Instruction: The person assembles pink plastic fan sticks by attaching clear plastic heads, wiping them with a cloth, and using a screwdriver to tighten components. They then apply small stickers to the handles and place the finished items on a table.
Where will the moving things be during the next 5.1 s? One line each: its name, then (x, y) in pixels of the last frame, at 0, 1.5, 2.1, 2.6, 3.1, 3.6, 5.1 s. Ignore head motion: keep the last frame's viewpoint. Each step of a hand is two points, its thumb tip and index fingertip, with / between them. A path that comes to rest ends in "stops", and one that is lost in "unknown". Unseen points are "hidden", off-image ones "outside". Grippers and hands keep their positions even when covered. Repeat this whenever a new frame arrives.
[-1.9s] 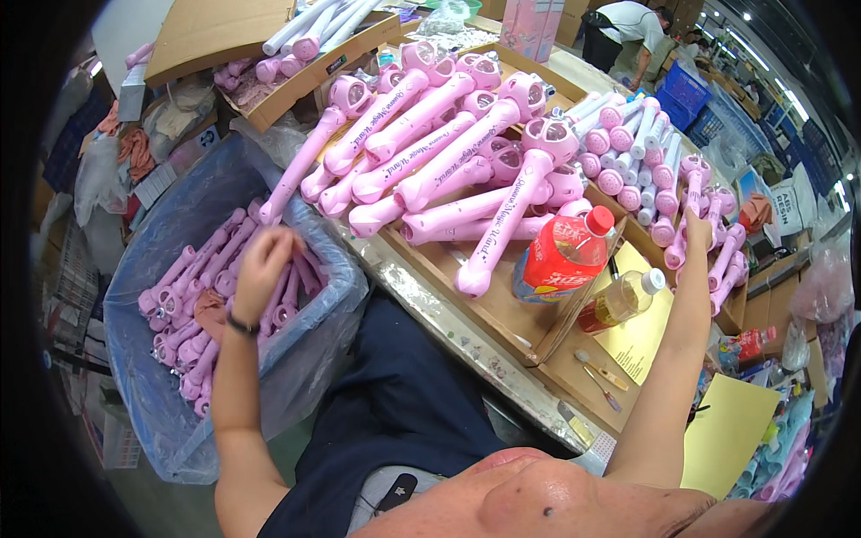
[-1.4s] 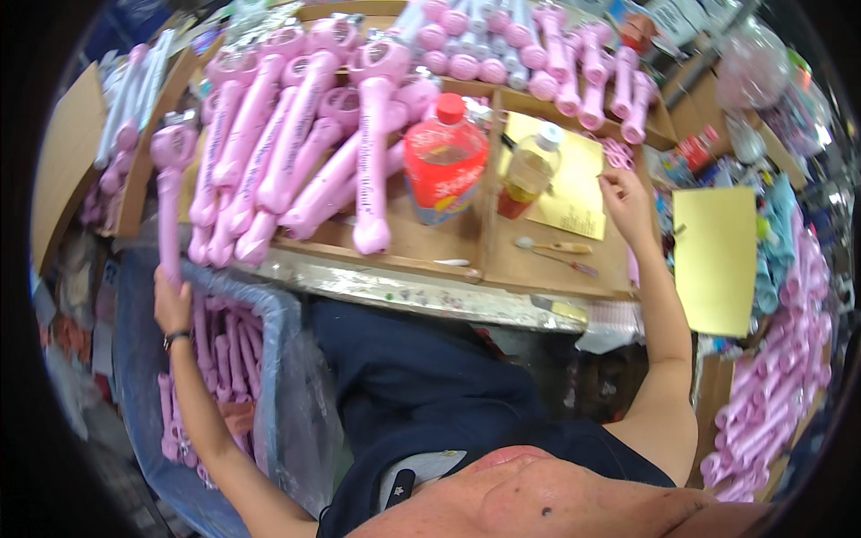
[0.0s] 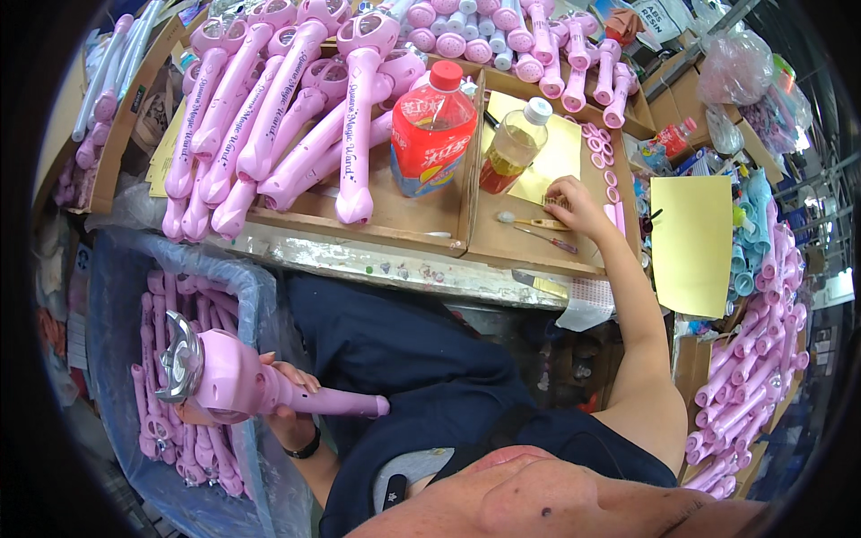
pink plastic wand: (276, 390) (281, 374) (281, 375) (281, 374) (296, 369) (292, 390) (269, 350)
clear printed sticker: hidden hidden (558, 197) (559, 194) (587, 181) (319, 324) (349, 302)
left hand: (286, 414)/(267, 349) (289, 400)/(275, 341) (291, 405)/(274, 344) (289, 404)/(273, 343) (297, 394)/(313, 323) (275, 403)/(311, 325) (255, 398)/(231, 347)
right hand: (548, 208)/(551, 197) (558, 209)/(554, 195) (557, 208)/(561, 204) (559, 199)/(562, 194) (583, 201)/(587, 193) (360, 324)/(359, 283) (377, 288)/(388, 280)

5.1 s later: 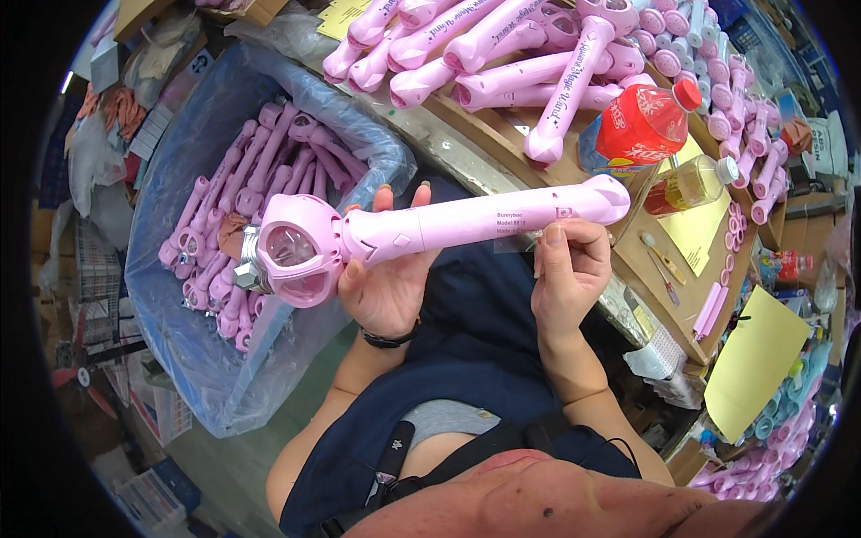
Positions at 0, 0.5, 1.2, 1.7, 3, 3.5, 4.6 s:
pink plastic wand: (428, 229) (429, 227) (429, 234) (429, 239) (424, 172) (828, 169) (756, 145)
pink plastic wand: (381, 13) (381, 13) (381, 13) (381, 13) (381, 13) (381, 13) outside
clear printed sticker: (511, 229) (504, 225) (502, 222) (504, 217) (456, 224) hidden hidden
right hand: (548, 232)/(559, 231) (536, 232)/(548, 229) (532, 227)/(543, 224) (508, 221)/(551, 198) (456, 299)/(460, 265) (795, 211)/(781, 203) (746, 184)/(749, 181)

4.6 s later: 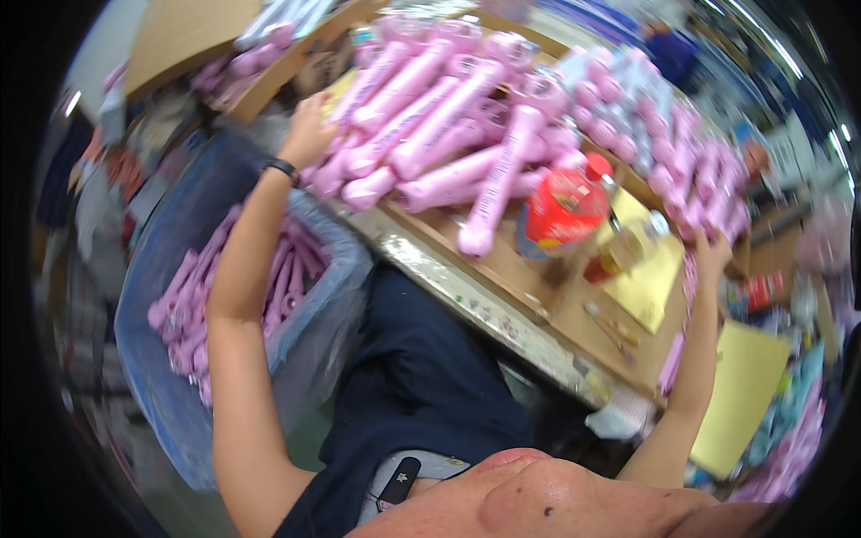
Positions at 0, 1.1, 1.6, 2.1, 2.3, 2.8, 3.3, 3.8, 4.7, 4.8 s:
pink plastic wand: (704, 188) (719, 198) stops
pink plastic wand: (363, 89) (283, 339) (326, 338) (334, 336) (334, 336) (335, 337) (338, 337) (342, 334) (355, 328) (357, 329)
left hand: (337, 117)/(325, 91) (276, 346)/(270, 303) (339, 371)/(333, 327) (348, 374)/(346, 330) (349, 374)/(347, 330) (349, 374)/(345, 331) (354, 375)/(350, 331) (328, 362)/(351, 335) (346, 341)/(366, 313) (347, 343)/(370, 314)
right hand: (699, 229)/(704, 225) (642, 321)/(648, 320) (641, 322)/(649, 314) (645, 323)/(649, 323) (646, 322)/(650, 322) (645, 326)/(649, 323) (646, 325)/(650, 324) (677, 308)/(672, 308) (690, 308)/(693, 302) (662, 322)/(672, 305)

